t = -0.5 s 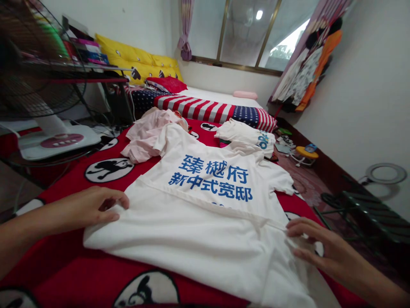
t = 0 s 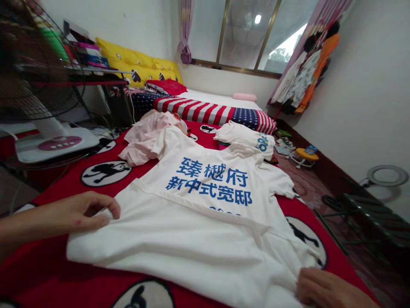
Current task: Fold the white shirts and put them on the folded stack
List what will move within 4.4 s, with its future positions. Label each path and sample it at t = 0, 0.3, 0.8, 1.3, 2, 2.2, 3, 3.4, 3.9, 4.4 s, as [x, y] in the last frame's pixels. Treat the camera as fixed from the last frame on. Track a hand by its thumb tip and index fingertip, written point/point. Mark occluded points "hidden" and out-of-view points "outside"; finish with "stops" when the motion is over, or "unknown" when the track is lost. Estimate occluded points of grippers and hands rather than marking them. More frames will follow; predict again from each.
white T-shirt with blue Chinese lettering: [203, 209] [201, 210] [198, 212] [191, 210] [222, 219] [224, 217] [226, 210] [227, 210] [224, 205] [226, 204]

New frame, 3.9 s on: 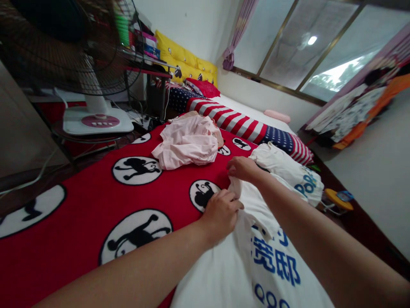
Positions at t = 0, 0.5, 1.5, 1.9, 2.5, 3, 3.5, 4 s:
white T-shirt with blue Chinese lettering: [259, 257] [260, 254] [258, 249] [260, 254] [260, 249] [258, 246] [259, 241] [263, 249]
left hand: [235, 211]/[243, 210] [233, 199]/[231, 193] [231, 203]/[237, 190] [244, 218]/[247, 201] [246, 221]/[248, 206] [247, 221]/[247, 206] [245, 221]/[250, 201] [244, 219]/[242, 198]
right hand: [230, 172]/[226, 170] [260, 153]/[258, 155] [258, 170]/[258, 171] [269, 191]/[272, 196] [246, 157]/[242, 156] [239, 161]/[236, 163] [225, 157]/[227, 157] [235, 172]/[231, 165]

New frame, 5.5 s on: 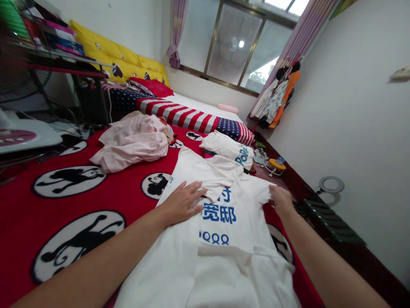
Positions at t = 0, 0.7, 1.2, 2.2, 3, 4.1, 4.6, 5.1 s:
white T-shirt with blue Chinese lettering: [211, 233] [203, 239] [206, 235] [195, 232] [198, 232] [197, 228] [196, 234] [195, 233]
left hand: [203, 207]/[208, 192] [191, 184]/[190, 170] [203, 188]/[201, 176] [192, 174]/[195, 172] [189, 258]/[188, 260] outside [187, 248]/[192, 238] [195, 233]/[192, 239]

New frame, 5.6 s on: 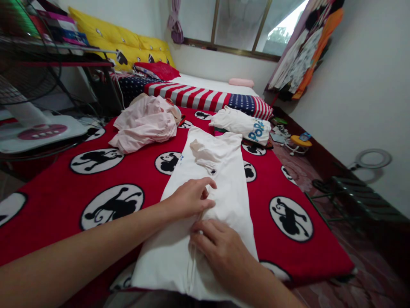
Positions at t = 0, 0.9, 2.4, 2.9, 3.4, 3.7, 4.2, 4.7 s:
white T-shirt with blue Chinese lettering: [206, 203] [210, 191] [204, 199] [207, 203] [216, 173] [211, 182] [211, 182] [207, 179]
left hand: [214, 201]/[216, 192] [207, 152]/[199, 143] [162, 188]/[180, 187] [150, 260]/[187, 258] [193, 146]/[196, 153] [194, 151]/[189, 139] [191, 142]/[187, 136] [192, 148]/[194, 135]
right hand: [198, 247]/[191, 244] [233, 139]/[233, 136] [256, 207]/[241, 199] [245, 255]/[225, 227] [246, 168]/[239, 163] [235, 158]/[243, 151] [237, 160]/[237, 157] [200, 139]/[202, 136]

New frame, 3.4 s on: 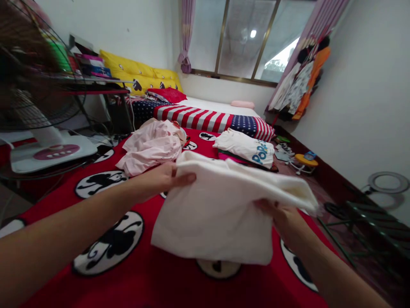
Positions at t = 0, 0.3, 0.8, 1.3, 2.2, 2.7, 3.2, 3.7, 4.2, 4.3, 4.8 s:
white T-shirt with blue Chinese lettering: [221, 205] [215, 209] [215, 210] [211, 207] [210, 207] [214, 209] [212, 204] [222, 180] [231, 174] [232, 192] [230, 191]
left hand: [198, 178]/[200, 181] [198, 175]/[193, 162] [195, 166]/[191, 158] [196, 172]/[198, 159] [200, 174]/[203, 161] [209, 186]/[210, 171] [193, 171]/[192, 162] [181, 159]/[185, 157] [172, 153]/[181, 155] [173, 153]/[181, 156] [217, 191]/[223, 174]
right hand: [252, 201]/[244, 192] [240, 183]/[247, 175] [242, 185]/[241, 182] [205, 165]/[207, 161] [222, 177]/[221, 164] [234, 183]/[235, 168] [218, 214]/[216, 192] [219, 169]/[215, 164] [258, 160]/[250, 168] [264, 177]/[263, 178] [250, 160]/[251, 151]

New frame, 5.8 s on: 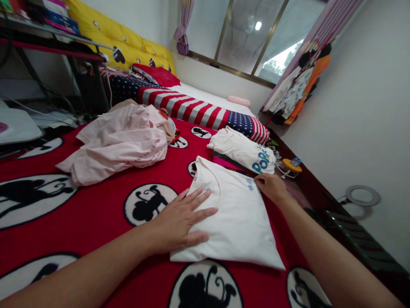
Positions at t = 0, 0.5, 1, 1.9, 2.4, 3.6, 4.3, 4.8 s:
white T-shirt with blue Chinese lettering: [229, 216] [229, 215] [228, 211] [222, 212] [223, 212] [225, 209] [228, 193] [259, 123]
left hand: [206, 239]/[217, 211] [206, 237]/[216, 211] [207, 238]/[216, 211] [208, 239]/[216, 210] [209, 239]/[216, 210] [180, 175]/[183, 172] [186, 183]/[188, 182] [188, 182]/[191, 182]
right hand: [257, 180]/[254, 180] [255, 177]/[255, 176] [241, 172]/[239, 173] [229, 168]/[228, 168] [205, 164]/[203, 157] [259, 193]/[265, 201] [259, 162]/[263, 148] [287, 109]/[294, 105]

